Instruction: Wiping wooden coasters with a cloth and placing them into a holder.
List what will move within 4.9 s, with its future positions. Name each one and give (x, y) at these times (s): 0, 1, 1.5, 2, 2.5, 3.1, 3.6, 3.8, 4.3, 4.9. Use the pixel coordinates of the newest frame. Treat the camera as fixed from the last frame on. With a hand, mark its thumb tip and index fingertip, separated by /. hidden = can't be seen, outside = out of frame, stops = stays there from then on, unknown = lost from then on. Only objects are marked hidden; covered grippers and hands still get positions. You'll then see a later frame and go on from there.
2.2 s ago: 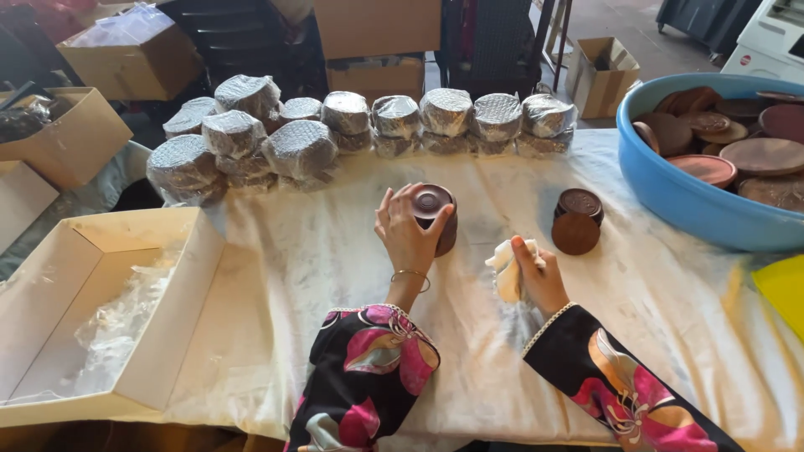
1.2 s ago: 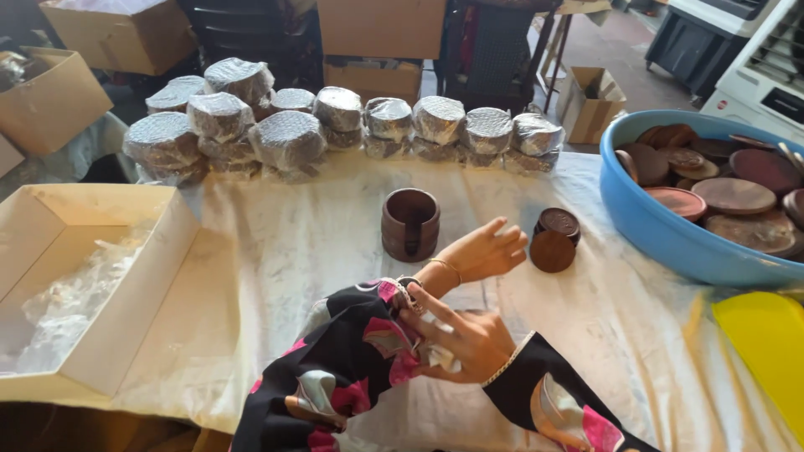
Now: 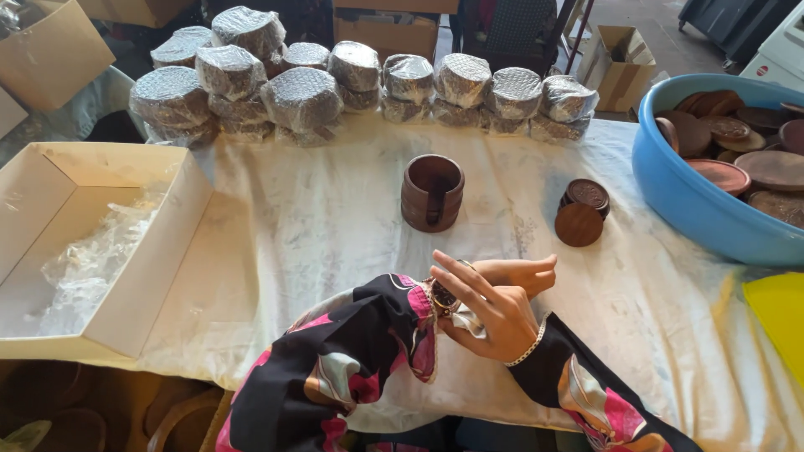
cream wiping cloth: (467, 321) (487, 280) (543, 238) (579, 240) (559, 225) (499, 232) (544, 245) (515, 267) (533, 222) (509, 252)
round wooden coaster: (578, 225) (578, 225) (578, 224) (579, 223) (488, 248) (483, 231) (516, 235) (507, 236) (519, 248) (524, 237)
left hand: (492, 267)/(501, 259) (495, 261)/(513, 243) (500, 253)/(505, 241) (518, 253)/(512, 245) (473, 220)/(506, 230) (466, 221)/(502, 232) (515, 230)/(525, 221) (513, 227)/(520, 210) (539, 287)/(516, 203) (545, 271)/(526, 202)
right hand: (445, 321)/(437, 269) (467, 285)/(465, 245) (525, 241)/(560, 200) (562, 242)/(592, 212) (573, 224)/(579, 209) (505, 250)/(506, 227) (535, 226)/(524, 228) (530, 229)/(508, 236) (526, 230)/(510, 211) (538, 223)/(508, 237)

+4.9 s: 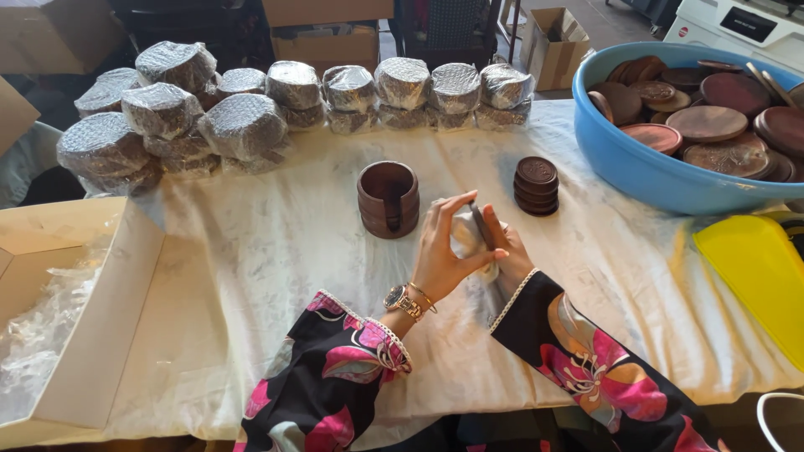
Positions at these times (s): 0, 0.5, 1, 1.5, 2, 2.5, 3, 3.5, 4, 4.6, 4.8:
cream wiping cloth: (470, 242) (493, 212) (487, 250) (482, 264) (509, 221) (479, 209) (495, 241) (486, 256) (493, 255) (489, 215) (482, 205)
round wooden coaster: (481, 226) (476, 225) (491, 215) (464, 233) (483, 233) (473, 235) (474, 216) (474, 214) (475, 216) (474, 229) (468, 228)
left hand: (503, 256)/(472, 193) (490, 253)/(471, 193) (503, 250)/(479, 190) (493, 245)/(472, 201) (502, 262)/(477, 191) (494, 258)/(457, 189) (487, 246)/(459, 187) (490, 241)/(461, 183) (493, 251)/(465, 186) (493, 253)/(464, 187) (486, 257)/(459, 189)
right hand: (492, 209)/(467, 228) (481, 217)/(470, 207) (492, 223)/(475, 224) (480, 225)/(462, 225) (498, 207)/(477, 211) (490, 210)/(472, 203) (489, 208)/(478, 205) (495, 206)/(474, 213) (486, 209)/(474, 208) (509, 197)/(475, 203) (482, 217)/(469, 209)

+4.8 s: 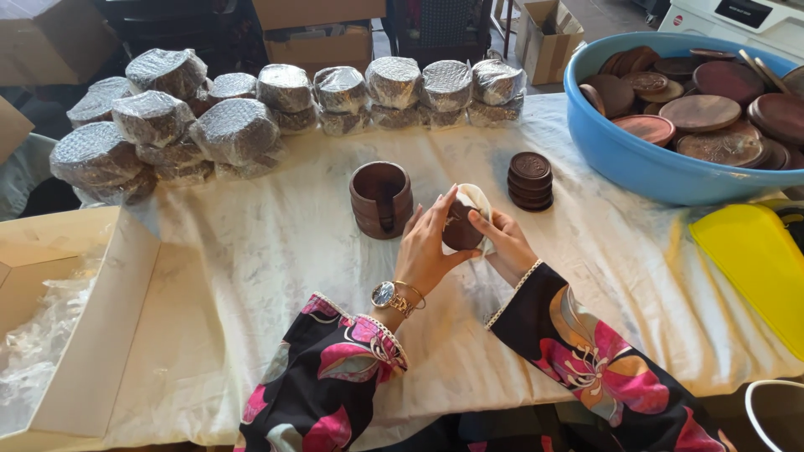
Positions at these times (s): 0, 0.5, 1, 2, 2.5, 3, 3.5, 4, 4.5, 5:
cream wiping cloth: (476, 201) (493, 208) (474, 212) (473, 253) (463, 237) (444, 249) (441, 262) (497, 211) stops
round wooden coaster: (462, 225) (473, 231) (457, 221) (459, 218) (432, 189) (379, 176) (379, 191) stops
round wooden coaster: (529, 167) (529, 167) (529, 167) (529, 167) (529, 167) (529, 167) (529, 167) (529, 167) (498, 195) (495, 201)
left hand: (480, 254)/(452, 185) (496, 260)/(451, 185) (485, 240)/(442, 181) (477, 236)/(461, 196) (458, 213)/(421, 168) (401, 184)/(349, 157) (364, 173)/(333, 157) (395, 180)/(370, 159) (397, 184)/(372, 160) (369, 175)/(348, 158)
right hand: (476, 213)/(463, 206) (481, 204)/(471, 207) (498, 195)/(472, 197) (482, 206)/(464, 217) (491, 201)/(475, 211) (460, 224)/(457, 203) (444, 244)/(437, 233) (496, 212)/(485, 204) (492, 218)/(507, 176) (488, 224)/(502, 193)

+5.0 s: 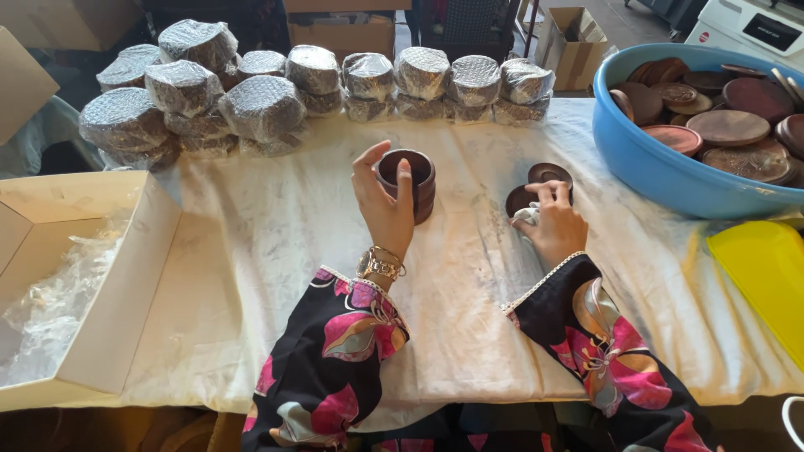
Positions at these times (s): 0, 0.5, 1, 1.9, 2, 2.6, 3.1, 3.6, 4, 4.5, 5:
cream wiping cloth: (525, 216) (520, 236) (507, 234) (517, 259) (519, 223) (514, 217) (505, 255) (508, 254) (508, 268) stops
round wooden coaster: (523, 201) (498, 219) (490, 231) (507, 223) (503, 228) (492, 227) (495, 214) (501, 219) (497, 225) (496, 228) (497, 213)
left hand: (401, 164)/(382, 145) (501, 233)/(492, 182) (510, 263)/(490, 201) (520, 255)/(503, 187) (515, 254)/(503, 187) (508, 251)/(501, 196) (514, 243)/(477, 178) (510, 248)/(497, 189) (515, 255)/(493, 184) (502, 252)/(493, 192) (513, 253)/(487, 184)
right hand: (511, 224)/(528, 194) (514, 208)/(506, 210) (510, 204)/(498, 201) (517, 203)/(506, 220) (508, 212)/(501, 211) (498, 215)/(490, 197) (504, 207)/(486, 219) (503, 208)/(493, 197) (513, 208)/(494, 227) (485, 226)/(476, 213) (503, 208)/(490, 219)

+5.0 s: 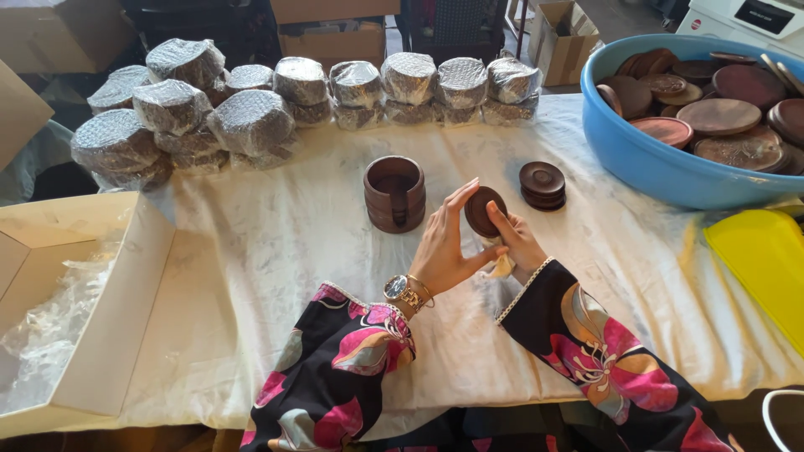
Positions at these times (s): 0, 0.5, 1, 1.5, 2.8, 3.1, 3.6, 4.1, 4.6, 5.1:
cream wiping cloth: (500, 262) (498, 229) (498, 253) (491, 257) (496, 230) (492, 257) (503, 233) (510, 228) (490, 206) (506, 221)
round wooden coaster: (485, 211) (475, 208) (477, 220) (491, 222) (476, 214) (482, 223) (482, 226) (480, 230) (479, 230) (482, 236)
left hand: (503, 250)/(473, 182) (498, 234)/(454, 188) (499, 243)/(479, 184) (498, 241)/(483, 191) (497, 235)/(463, 177) (497, 249)/(475, 186) (496, 251)/(481, 194) stops
right hand: (492, 205)/(480, 217) (507, 196)/(487, 213) (495, 207)/(478, 204) (482, 228)/(478, 228) (512, 197)/(483, 210) (486, 218)/(476, 206) (480, 221)/(478, 214) (480, 218)/(495, 224) (489, 209)/(479, 204) (484, 214)/(485, 221)

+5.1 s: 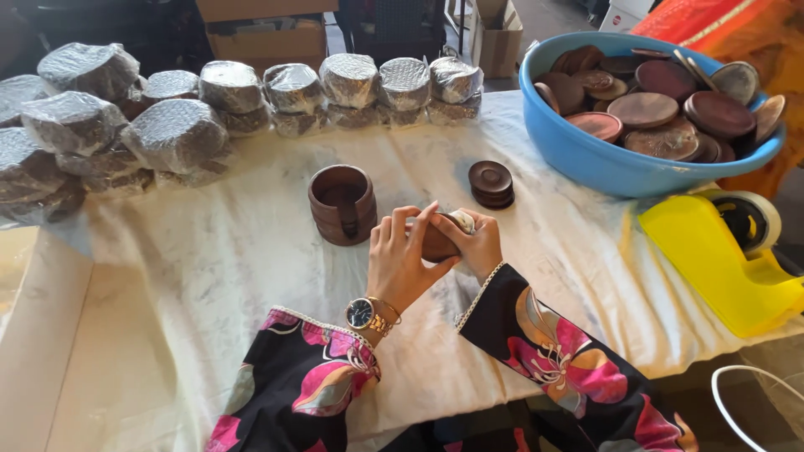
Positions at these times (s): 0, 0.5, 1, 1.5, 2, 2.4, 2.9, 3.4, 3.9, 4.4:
cream wiping cloth: (461, 221) (453, 224) (463, 255) (458, 244) (464, 246) (494, 205) (471, 216) (460, 219) (464, 244) (447, 262)
round wooden coaster: (438, 239) (433, 218) (442, 222) (404, 197) (348, 190) stops
round wooden coaster: (490, 177) (490, 177) (490, 177) (490, 177) (490, 177) (507, 174) (458, 243) (447, 221) (435, 230) (430, 226)
left hand: (455, 257)/(431, 203) (450, 240)/(421, 184) (457, 252)/(426, 190) (434, 223)/(394, 176) (371, 191)/(324, 165) (355, 188)/(327, 164) (374, 194)/(353, 173) (392, 202)/(374, 176) (462, 259)/(444, 196) (445, 247)/(420, 187)
right hand: (439, 216)/(440, 222) (479, 186)/(443, 202) (448, 206)/(434, 209) (467, 195)/(455, 226) (468, 197)/(460, 225) (472, 199)/(489, 178) (450, 215)/(466, 193) (441, 260)/(442, 217) (457, 210)/(435, 195) (430, 230)/(417, 215)

